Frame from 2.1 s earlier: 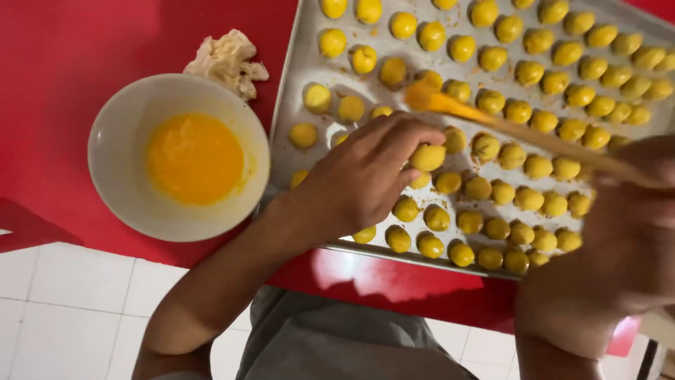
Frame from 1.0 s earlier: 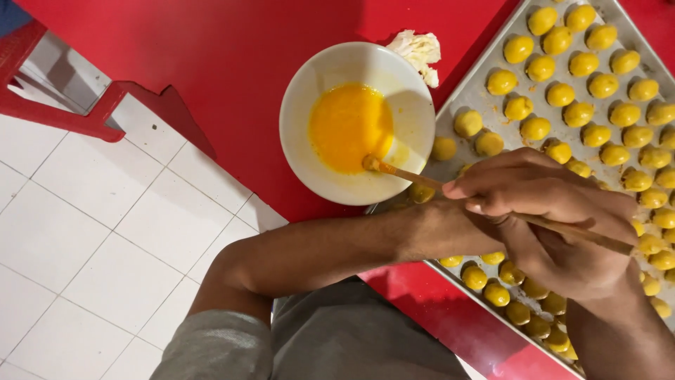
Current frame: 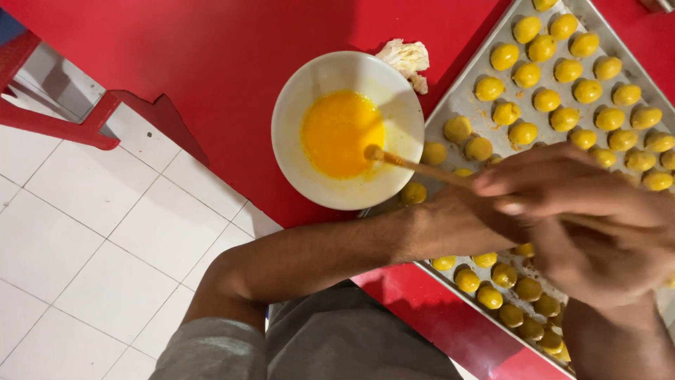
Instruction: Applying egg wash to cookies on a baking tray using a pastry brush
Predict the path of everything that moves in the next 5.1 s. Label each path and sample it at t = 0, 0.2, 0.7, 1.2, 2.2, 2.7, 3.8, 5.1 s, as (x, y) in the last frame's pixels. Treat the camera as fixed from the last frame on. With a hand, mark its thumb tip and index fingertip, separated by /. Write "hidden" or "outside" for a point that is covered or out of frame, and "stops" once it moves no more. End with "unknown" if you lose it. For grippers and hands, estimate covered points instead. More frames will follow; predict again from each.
wooden-handled pastry brush: (517, 198) (539, 179) (563, 173) (550, 190) (524, 213) (595, 180) outside outside
left hand: (534, 220)/(538, 223) (551, 209)/(591, 197) (531, 215)/(555, 210) (526, 219)/(536, 215) (515, 232)/(513, 230) (525, 214)/(547, 207) outside outside
right hand: (527, 197)/(519, 205) (557, 194)/(612, 194) (587, 175)/(621, 177) (541, 195)/(572, 198) (501, 223)/(521, 212) (639, 179)/(641, 188) outside outside

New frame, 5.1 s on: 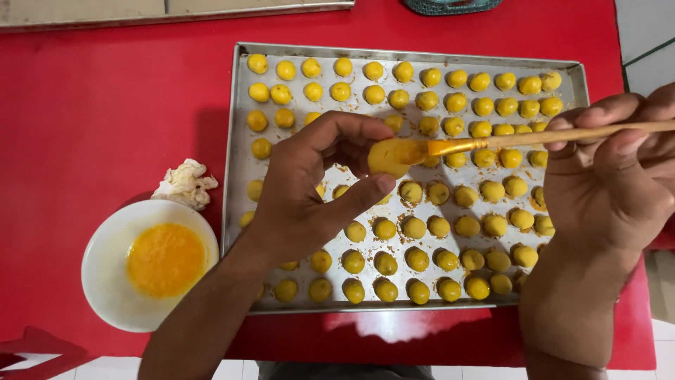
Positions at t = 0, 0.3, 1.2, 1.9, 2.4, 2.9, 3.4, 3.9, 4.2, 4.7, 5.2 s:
wooden-handled pastry brush: (548, 136) (537, 139) (550, 144) (541, 161) (552, 152) (540, 165) (546, 154) (539, 164) (545, 165) (543, 168) (547, 171)
round yellow cookie: (389, 157) (386, 155) (387, 148) (383, 144) (397, 159) (386, 149) (396, 166) (384, 158) (387, 164) stops
left hand: (394, 182)/(388, 137) (391, 179)/(385, 133) (390, 172)/(380, 129) (386, 166)/(373, 124) (398, 180)/(403, 140) (384, 169)/(365, 120) (392, 189)/(383, 132) (382, 175)/(356, 116) (389, 180)/(369, 121) (387, 181)/(363, 118) (391, 180)/(364, 117)
right hand: (627, 131)/(640, 111) (613, 135)/(634, 118) (631, 140)/(631, 120) (618, 160)/(629, 151) (654, 159)/(624, 143) (608, 169)/(632, 149) (641, 160)/(611, 146) (616, 164)/(630, 140) (631, 163)/(596, 153) (643, 172)/(604, 159) (640, 173)/(601, 161)

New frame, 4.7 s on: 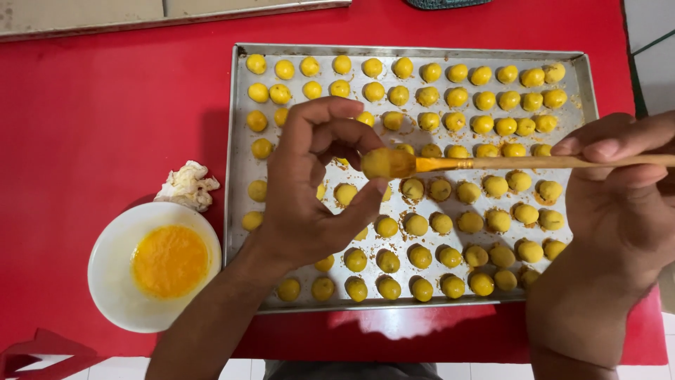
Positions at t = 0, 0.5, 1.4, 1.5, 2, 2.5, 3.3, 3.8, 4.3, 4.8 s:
wooden-handled pastry brush: (543, 163) (547, 166) (538, 169) (541, 170) (535, 175) (546, 168) (552, 164) (554, 160) (549, 175) (560, 163)
round yellow cookie: (381, 164) (386, 162) (384, 164) (385, 166) (387, 174) (386, 168) (394, 156) (402, 163) (389, 149) (399, 160)
left hand: (382, 179)/(356, 116) (387, 178)/(358, 116) (386, 180)/(357, 116) (387, 182)/(360, 117) (394, 190)/(387, 122) (385, 186)/(368, 115) (394, 175)/(368, 126) (405, 180)/(386, 131) (387, 168)/(372, 131) (396, 180)/(382, 137)
right hand: (646, 165)/(606, 152) (643, 165)/(603, 154) (598, 177)/(633, 156) (618, 174)/(581, 166) (612, 180)/(600, 174) (640, 173)/(602, 163) (639, 171)/(623, 154) (629, 175)/(601, 161) (624, 182)/(584, 171) (667, 175)/(623, 158)

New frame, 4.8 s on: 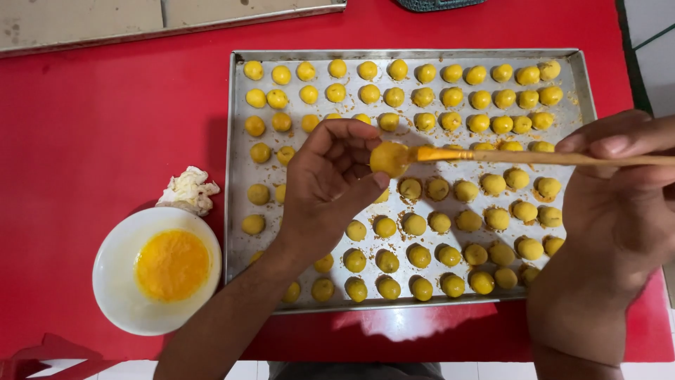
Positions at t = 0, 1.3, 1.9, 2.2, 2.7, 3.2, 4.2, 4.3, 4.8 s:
wooden-handled pastry brush: (551, 158) (548, 157) (526, 184) (532, 177) (537, 176) (531, 163) (537, 168) (532, 170) (527, 179)
round yellow cookie: (389, 159) (389, 158) (377, 145) (384, 151) (383, 152) (383, 151) (394, 159) (396, 163) (373, 146)
left hand: (387, 179)/(372, 138) (380, 180)/(372, 139) (373, 167)/(357, 131) (383, 177)/(371, 136) (364, 163)/(366, 137) (374, 169)/(368, 131) (392, 179)/(386, 141) (394, 183)/(389, 145) (364, 165)/(357, 136)
right hand: (655, 167)/(612, 152) (661, 174)/(612, 155) (586, 194)/(621, 179) (609, 186)/(578, 173) (640, 183)/(597, 169) (636, 182)/(601, 164) (618, 191)/(579, 174) (621, 192)/(584, 174) (624, 196)/(585, 182)

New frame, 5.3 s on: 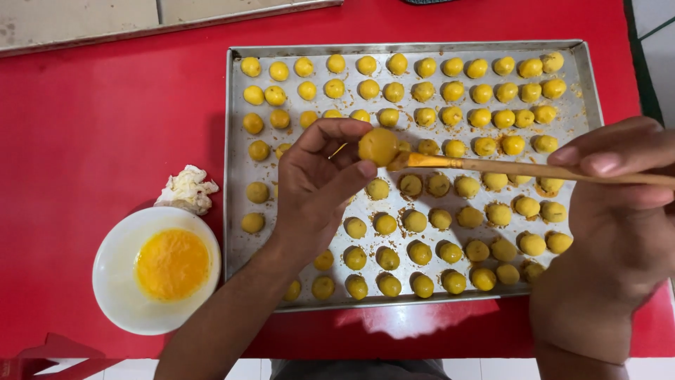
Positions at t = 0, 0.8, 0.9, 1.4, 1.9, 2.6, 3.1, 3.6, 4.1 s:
wooden-handled pastry brush: (540, 170) (529, 178) (526, 178) (524, 175) (527, 181) (532, 174) (522, 167) (525, 174) (522, 189)
round yellow cookie: (378, 147) (371, 143) (369, 141) (394, 160) (371, 144) (393, 164) (386, 156) (379, 147) (379, 145)
left hand: (373, 168)/(360, 133) (356, 163)/(355, 127) (355, 159)/(355, 125) (392, 182)/(379, 144) (361, 163)/(351, 131) (383, 181)/(382, 142) (372, 175)/(384, 135) (368, 170)/(377, 126) (368, 168)/(375, 121)
right hand: (624, 195)/(587, 183) (629, 194)/(590, 181) (612, 196)/(575, 180) (639, 200)/(601, 179) (624, 200)/(584, 189) (660, 190)/(604, 181) (626, 194)/(600, 177) (631, 198)/(598, 191) (602, 207)/(562, 196)

